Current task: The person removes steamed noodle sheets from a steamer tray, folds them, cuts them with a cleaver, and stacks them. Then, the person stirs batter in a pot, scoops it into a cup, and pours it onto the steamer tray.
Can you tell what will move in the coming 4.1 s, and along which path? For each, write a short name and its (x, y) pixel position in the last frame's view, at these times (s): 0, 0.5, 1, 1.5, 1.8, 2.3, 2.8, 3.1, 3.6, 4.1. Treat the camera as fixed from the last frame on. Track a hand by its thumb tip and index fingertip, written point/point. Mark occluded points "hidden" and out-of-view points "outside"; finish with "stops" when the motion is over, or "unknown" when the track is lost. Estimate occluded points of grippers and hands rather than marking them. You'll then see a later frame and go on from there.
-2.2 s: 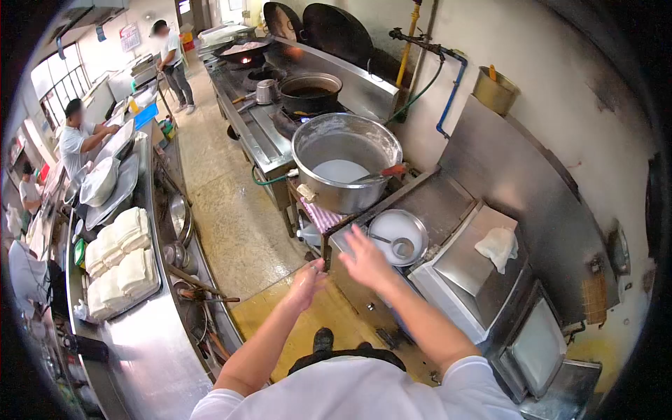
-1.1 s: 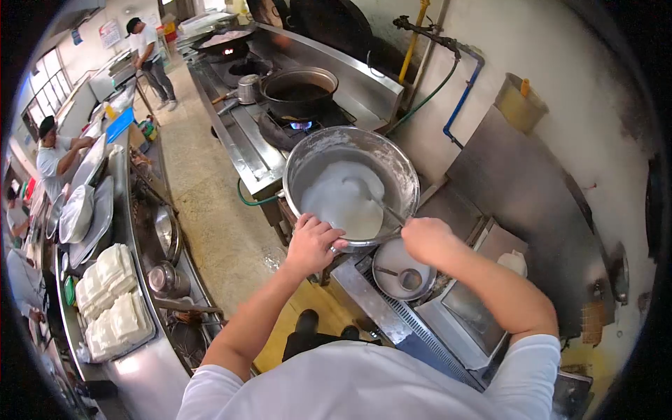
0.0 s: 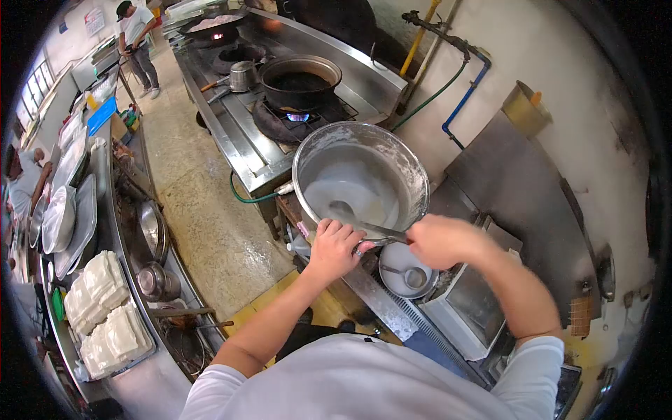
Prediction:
long metal ladle with wooden handle: (373, 227) (402, 223) (397, 206) (375, 204) (399, 220) (399, 206) (380, 199) (401, 224) (380, 220) (394, 205)
right hand: (418, 249)/(421, 248) (436, 242)/(443, 240) (429, 249)/(426, 233) (409, 252)/(410, 236) (435, 240)/(445, 241) (433, 246)/(435, 237) (413, 249)/(415, 247) (432, 238)/(441, 240) (408, 250)/(404, 261) (417, 290)/(424, 271)

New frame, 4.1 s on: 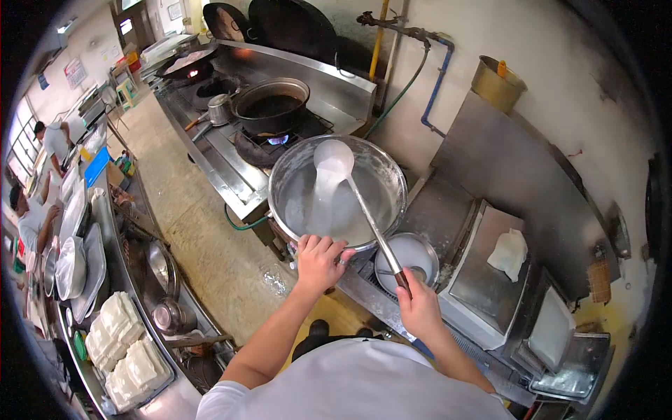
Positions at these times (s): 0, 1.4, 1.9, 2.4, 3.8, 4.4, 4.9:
long metal ladle with wooden handle: (364, 210) (371, 245) stops
steel steamer lid: (489, 271) (489, 271) (491, 267) (511, 259) (191, 410) outside outside
small white towel: (508, 253) (508, 253) (508, 251) (525, 252) outside outside outside
left hand: (352, 252)/(344, 246) (453, 318)/(455, 312) (451, 332)/(452, 327) (442, 339)/(443, 335) outside outside outside
right hand: (400, 290)/(406, 270) (512, 289)/(519, 282) (517, 252)/(518, 256) (531, 259)/(534, 261) outside outside outside

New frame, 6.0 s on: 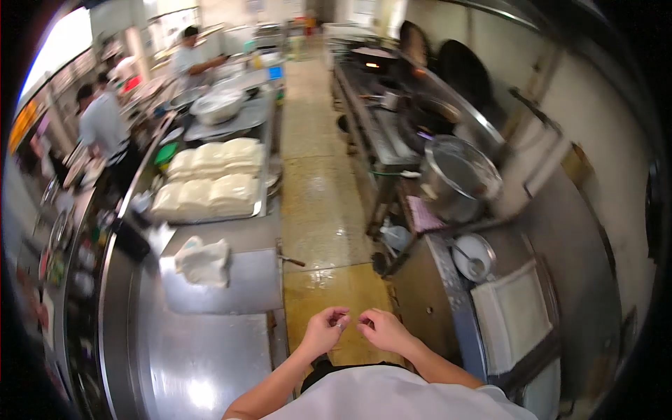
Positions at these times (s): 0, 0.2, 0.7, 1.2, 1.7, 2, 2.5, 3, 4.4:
cream steaming cloth with noodle sheet: (513, 315) (513, 315) (513, 315) (513, 315) (513, 315) (535, 303) (547, 296) (568, 318) (140, 381)
left hand: (348, 319)/(346, 312) (406, 329)/(405, 323) (497, 368)/(495, 363) (523, 357)/(521, 354) (532, 262)/(529, 260) (535, 256)/(532, 254) (540, 251)/(541, 250) (521, 252)/(519, 254) unknown
right hand: (360, 327)/(363, 321) (417, 338)/(421, 332) (503, 374)/(504, 372) (521, 392)/(525, 394) (556, 332)/(556, 333) (552, 326)/(552, 328) (562, 328)/(563, 327) (586, 332)/(587, 333) (81, 289)/(80, 285)

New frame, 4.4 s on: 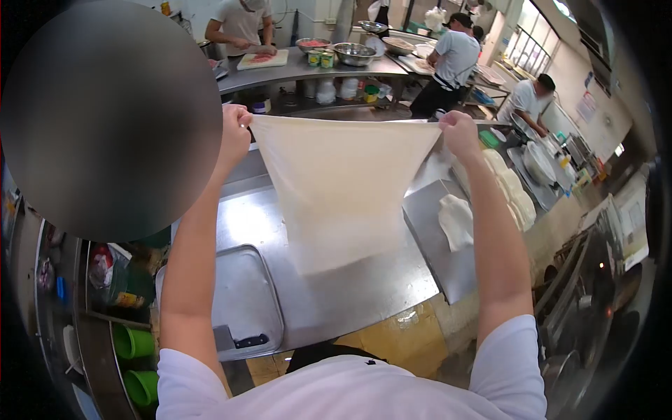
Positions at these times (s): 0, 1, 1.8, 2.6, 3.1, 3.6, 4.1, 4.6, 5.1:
cream steaming cloth with noodle sheet: (341, 191) (347, 252) (342, 253) (347, 266) (349, 259) (344, 259) (344, 259) (346, 266) (350, 265)
left hand: (242, 116)/(243, 118) (329, 281)/(324, 275) (300, 231)/(290, 216) (289, 265)/(290, 254) (302, 262)/(300, 249) (292, 249)/(289, 237) (292, 211)/(272, 198) (295, 212)/(279, 201) (318, 256)/(312, 236)
right hand: (443, 124)/(443, 122) (411, 273)/(411, 268) (377, 213)/(385, 202) (397, 233)/(394, 226) (362, 203)/(374, 176) (328, 217)/(329, 189) (344, 208)/(353, 192) (322, 232)/(322, 215) (363, 217)/(369, 202)

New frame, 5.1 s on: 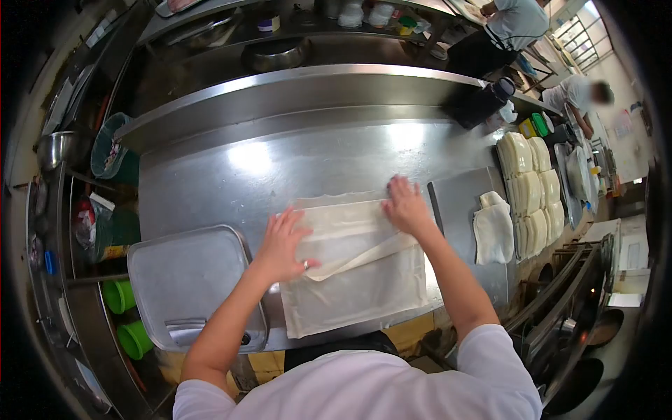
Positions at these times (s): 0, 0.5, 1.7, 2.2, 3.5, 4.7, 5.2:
cream steaming cloth with noodle sheet: (355, 265) (351, 266) (361, 287) (361, 287) hidden hidden hidden
left hand: (315, 264)/(309, 232) (301, 257)/(297, 255) outside/(391, 415) outside outside outside unknown
right hand: (383, 203)/(395, 181) (396, 241)/(400, 225) (381, 415)/(404, 408) outside outside unknown

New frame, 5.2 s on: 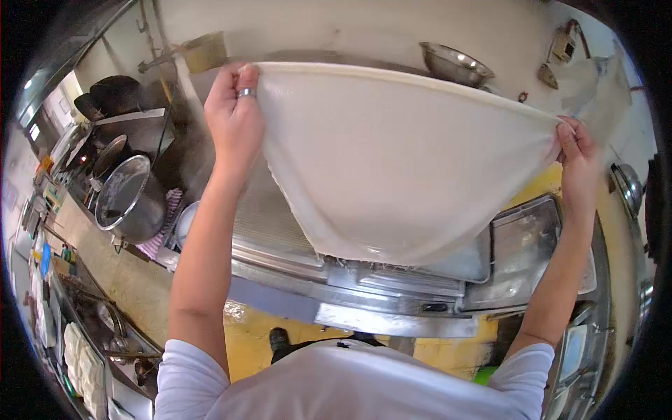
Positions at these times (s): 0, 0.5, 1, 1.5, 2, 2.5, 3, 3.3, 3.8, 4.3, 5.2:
wet white steaming cloth: (388, 163) (182, 190) (193, 223) (251, 224) (265, 192) (270, 194) (249, 183) (237, 178) (232, 166) (247, 178) (264, 198)
left hand: (249, 67)/(254, 72) (126, 136)/(128, 123) (177, 188)/(180, 185) (225, 202)/(223, 202) (243, 165)/(242, 165) (250, 157)/(249, 156) (245, 160)/(247, 152) (246, 161)/(250, 153) (241, 164)/(250, 156) (219, 231)/(223, 222) (218, 255)/(220, 248)
right hand: (561, 123)/(552, 121) (359, 117)/(361, 119) (326, 232)/(323, 234) (331, 228)/(335, 228) (344, 183)/(348, 185) (354, 177)/(359, 175) (291, 173)/(293, 168) (249, 157)/(247, 156) (213, 231)/(219, 229) (300, 254)/(303, 255) (323, 211)/(334, 191)

